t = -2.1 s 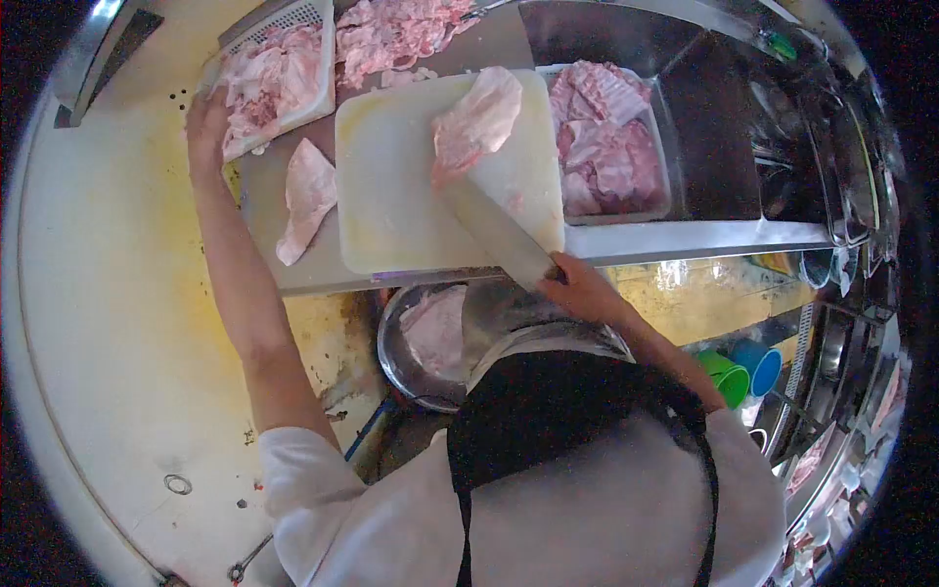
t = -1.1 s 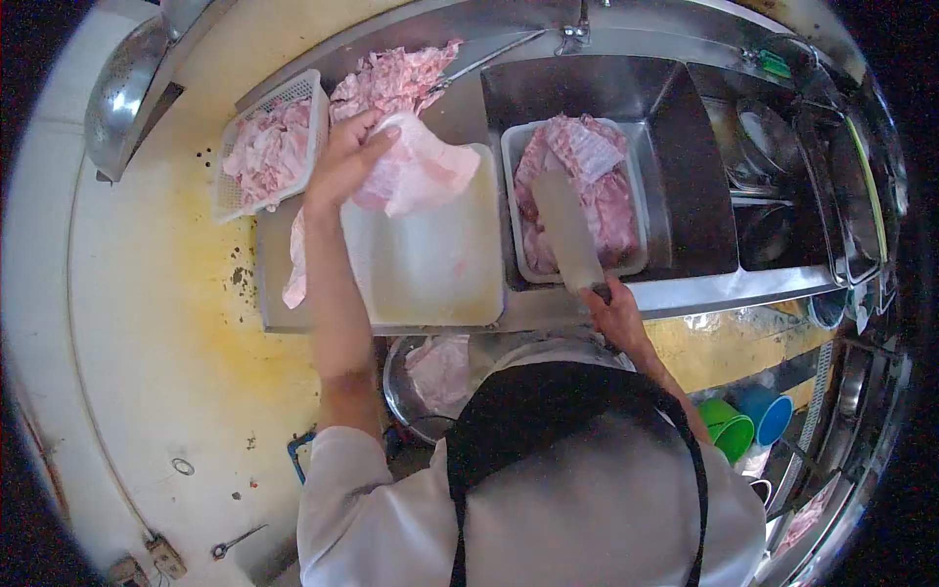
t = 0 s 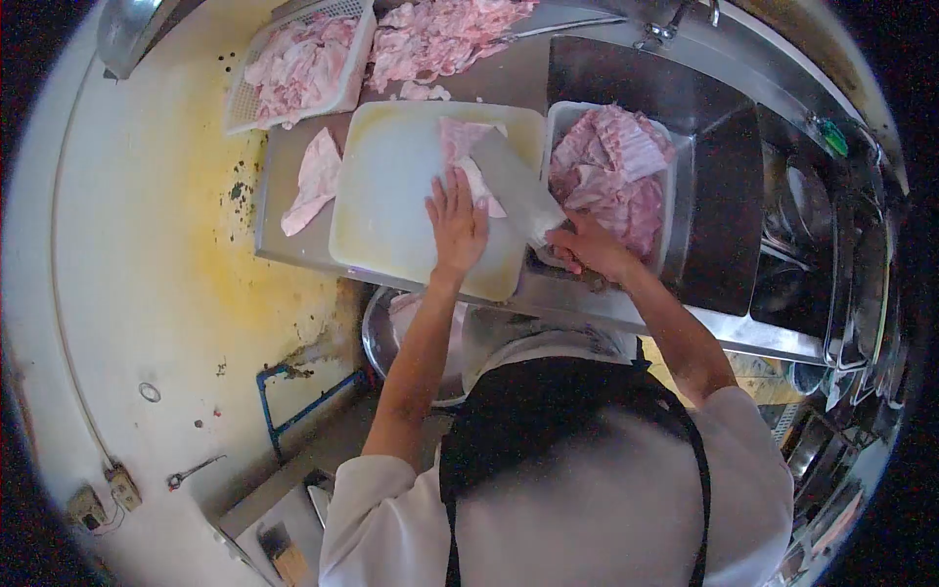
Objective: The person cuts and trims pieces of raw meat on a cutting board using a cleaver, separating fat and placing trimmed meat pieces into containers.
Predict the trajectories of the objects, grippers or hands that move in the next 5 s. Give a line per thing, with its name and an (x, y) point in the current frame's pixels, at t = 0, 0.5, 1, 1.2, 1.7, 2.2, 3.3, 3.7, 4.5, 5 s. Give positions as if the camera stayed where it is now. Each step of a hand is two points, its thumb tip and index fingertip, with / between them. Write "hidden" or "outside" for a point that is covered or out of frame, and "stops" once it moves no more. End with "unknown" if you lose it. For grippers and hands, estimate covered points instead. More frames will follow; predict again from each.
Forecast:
steel cleaver: (521, 191) (499, 173) (529, 206) (483, 147) (483, 170) (540, 262) (477, 176) (501, 254) (470, 197) (549, 287)
fatty piece of raw meat: hidden (469, 175) (477, 164) (485, 189) (490, 159) (480, 176) (486, 166) (465, 172) (464, 172) (474, 172)
right hand: (546, 233)/(547, 228) (524, 218)/(526, 213) (557, 261)/(556, 249) (503, 191)/(507, 181) (505, 214)/(509, 199) (576, 302)/(573, 279) (491, 222)/(504, 208) (523, 299)/(530, 284) (498, 255)/(509, 235) (574, 343)/(589, 330)

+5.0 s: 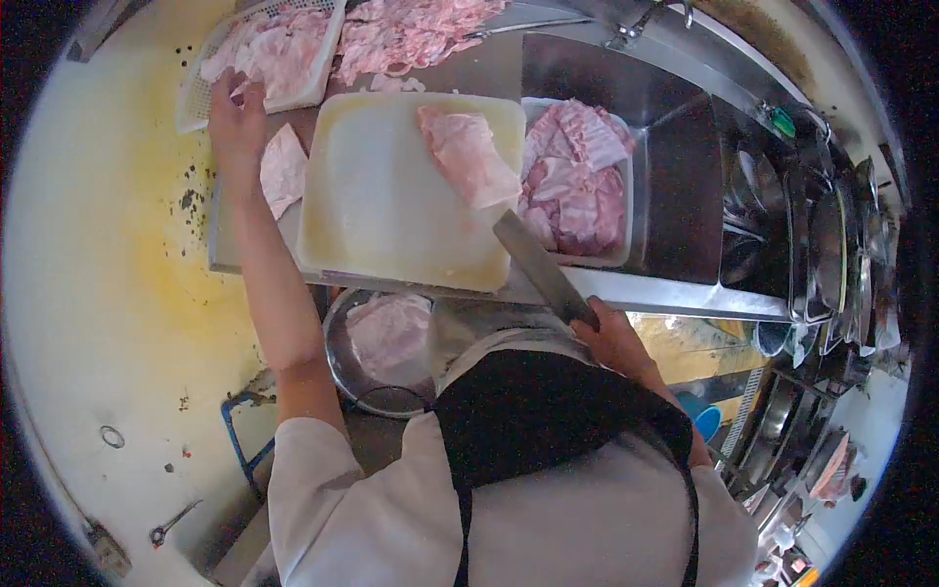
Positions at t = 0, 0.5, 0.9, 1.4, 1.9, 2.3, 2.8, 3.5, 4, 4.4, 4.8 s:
steel cleaver: (544, 271) (597, 236) (578, 212) (512, 187) (491, 182) (483, 182) (480, 161) (458, 166) (520, 248) (561, 248) (615, 223)
fatty piece of raw meat: (471, 157) (490, 140) (506, 80) (508, 126) (505, 131) (503, 132) (505, 128) (493, 135) (490, 139) (490, 139) (471, 143)
small strip of fat: hidden hidden hidden hidden hidden hidden hidden (436, 162) (405, 174) hidden hidden
left hand: (261, 84)/(258, 79) (496, 157)/(488, 157) (459, 78)/(464, 76) (459, 183)/(444, 149) (458, 190)/(439, 157) (421, 173)/(426, 164) (432, 171)/(431, 165) (427, 160)/(426, 153) (387, 172)/(390, 174) (323, 53)/(299, 28) (523, 134)/(516, 104)
right hand: (578, 323)/(588, 309) (605, 294)/(612, 290) (590, 274)/(591, 263) (538, 235)/(531, 222) (514, 232)/(513, 224) (510, 233)/(510, 222) (501, 208)/(501, 196) (478, 204)/(485, 202) (553, 294)/(558, 286) (585, 305)/(589, 293) (615, 281)/(617, 276)

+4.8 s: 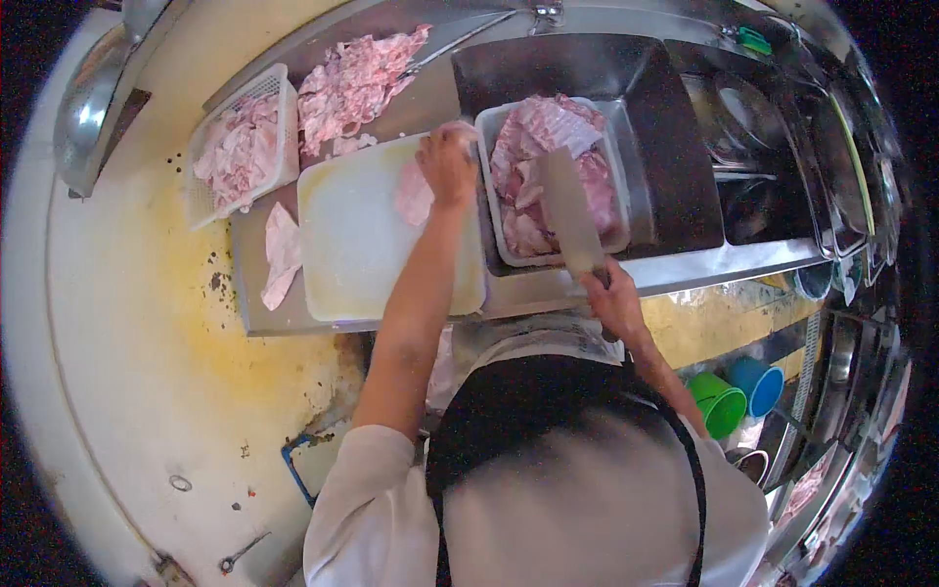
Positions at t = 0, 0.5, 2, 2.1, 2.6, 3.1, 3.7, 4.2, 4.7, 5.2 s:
steel cleaver: (574, 216) (541, 223) (412, 220) (402, 212) (363, 190) (485, 293) (602, 248) (628, 220) (493, 235) (482, 230)
fatty piece of raw meat: (425, 179) (317, 147) (410, 194) (410, 194) (411, 193) (386, 197) (400, 188) (525, 183) hidden hidden
long strip of white fat: hidden hidden (368, 213) (368, 213) (378, 215) (278, 195) hidden hidden hidden hidden
left hand: (468, 155)/(451, 130) (307, 153)/(313, 138) (372, 254)/(371, 252) (374, 245)/(372, 242) (365, 202)/(362, 199) (231, 194)/(232, 196) (408, 193)/(401, 175) (521, 178)/(512, 170) (301, 276)/(293, 270) (281, 261)/(269, 249)
right hand: (587, 276)/(592, 269) (561, 278)/(565, 268) (440, 254)/(447, 241) (433, 249)/(440, 238) (386, 224)/(397, 215) (523, 337)/(536, 310) (608, 304)/(617, 304) (629, 264)/(630, 269) (524, 287)/(532, 273) (509, 283)/(513, 264)

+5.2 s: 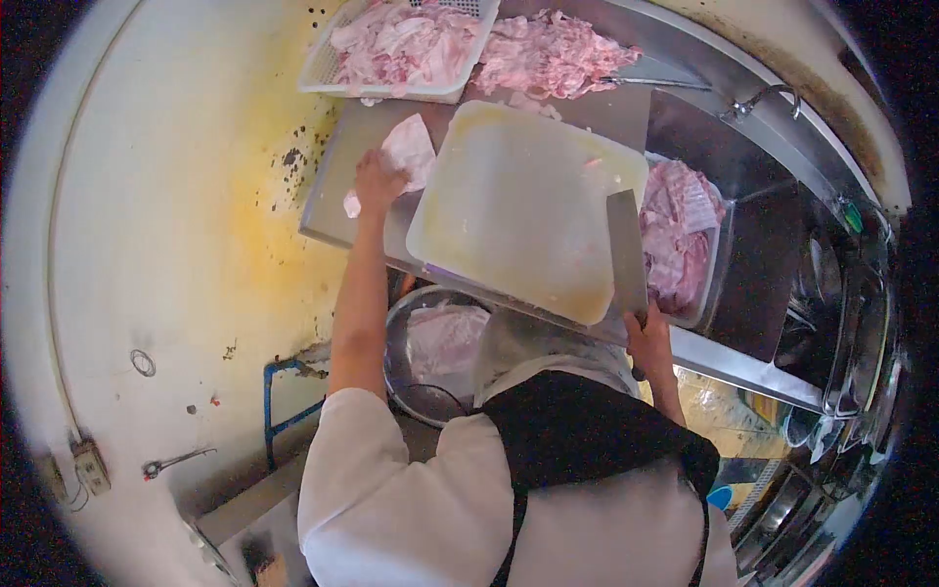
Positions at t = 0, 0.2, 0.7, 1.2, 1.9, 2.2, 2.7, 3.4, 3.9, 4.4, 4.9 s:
steel cleaver: (628, 257) (627, 255) (632, 260) (634, 249) (640, 262) (674, 269) (683, 272) (650, 263) (560, 256) (509, 196) (585, 311)
flat pale pink slab of raw meat: (402, 157) (402, 157) (402, 157) (389, 178) (564, 170) (580, 181) (582, 175) (534, 170) (543, 188) stops
left hand: (398, 174)/(390, 154) (413, 141)/(406, 128) (373, 83)/(369, 70) (363, 196)/(360, 188) (509, 103)/(518, 107) (494, 158)/(492, 158) (579, 177)/(578, 174) (511, 203)/(514, 219) (498, 226)/(499, 215) (502, 229)/(507, 217) (508, 222)/(503, 218)
right hand: (630, 315)/(638, 300) (630, 311)/(639, 297) (626, 317)/(634, 316) (628, 309)/(636, 299) (646, 317)/(652, 301) (677, 322)/(678, 309) (681, 321)/(683, 316) (654, 321)/(658, 307) (582, 314)/(587, 298) (529, 249)/(537, 231) (611, 360)/(619, 343)

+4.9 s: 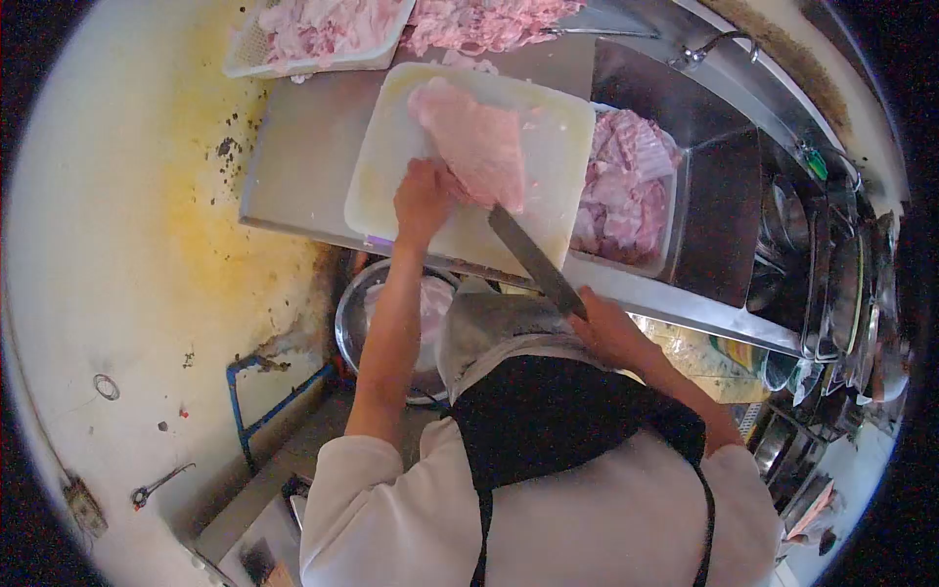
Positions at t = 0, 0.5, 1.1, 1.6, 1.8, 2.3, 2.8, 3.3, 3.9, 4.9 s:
steel cleaver: (538, 266) (607, 250) (633, 254) (633, 223) (636, 223) (578, 198) (551, 228) (546, 221) (533, 230) (469, 148)
flat pale pink slab of raw meat: (474, 141) (496, 142) (484, 138) (550, 74) (532, 143) (530, 146) (543, 149) (536, 147) (530, 150) (545, 150)
small pink meat trimming: hidden hidden hidden hidden hidden hidden hidden hidden (432, 145) (424, 176)
left hand: (447, 181)/(441, 177) (469, 172)/(472, 165) (496, 159)/(479, 168) (512, 24)/(518, 15) (471, 105)/(465, 103) (519, 157)/(517, 147) (490, 141)/(500, 144) (466, 139)/(479, 140) (424, 133)/(430, 141) (409, 157)/(413, 169)
right hand: (573, 315)/(579, 297) (625, 311)/(633, 302) (640, 315)/(646, 305) (635, 283)/(639, 272) (636, 284)/(638, 272) (594, 257)/(599, 229) (579, 273)/(576, 256) (573, 271)/(568, 259) (566, 279)/(562, 266) (498, 198)/(499, 190)

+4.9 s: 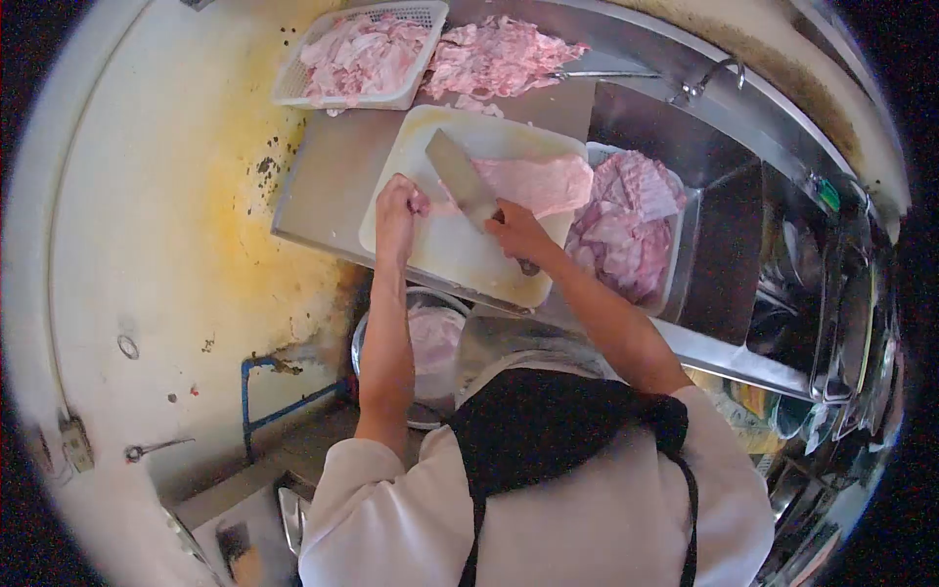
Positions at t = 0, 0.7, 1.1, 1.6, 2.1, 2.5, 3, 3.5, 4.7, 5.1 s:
steel cleaver: (467, 183) (587, 267) (564, 223) (556, 256) (541, 251) (520, 216) (512, 221) (490, 218) (558, 187) (565, 236)
small pink meat trimming: hidden hidden hidden hidden hidden (482, 211) (453, 224) (439, 230) hidden hidden
left hand: (408, 188)/(410, 198) (500, 96)/(498, 96) (514, 211)/(520, 205) (499, 209)/(500, 206) (487, 200)/(489, 208) (476, 192)/(478, 201) (449, 204)/(449, 210) (438, 209)/(437, 215) (525, 213)/(529, 210) (509, 216)/(515, 212)
right hand: (489, 228)/(493, 222) (604, 321)/(609, 306) (579, 275)/(583, 258) (578, 304)/(577, 287) (569, 291)/(569, 277) (547, 260)/(547, 245) (539, 267)/(542, 252) (517, 254)/(519, 241) (571, 241)/(571, 238) (583, 286)/(581, 280)

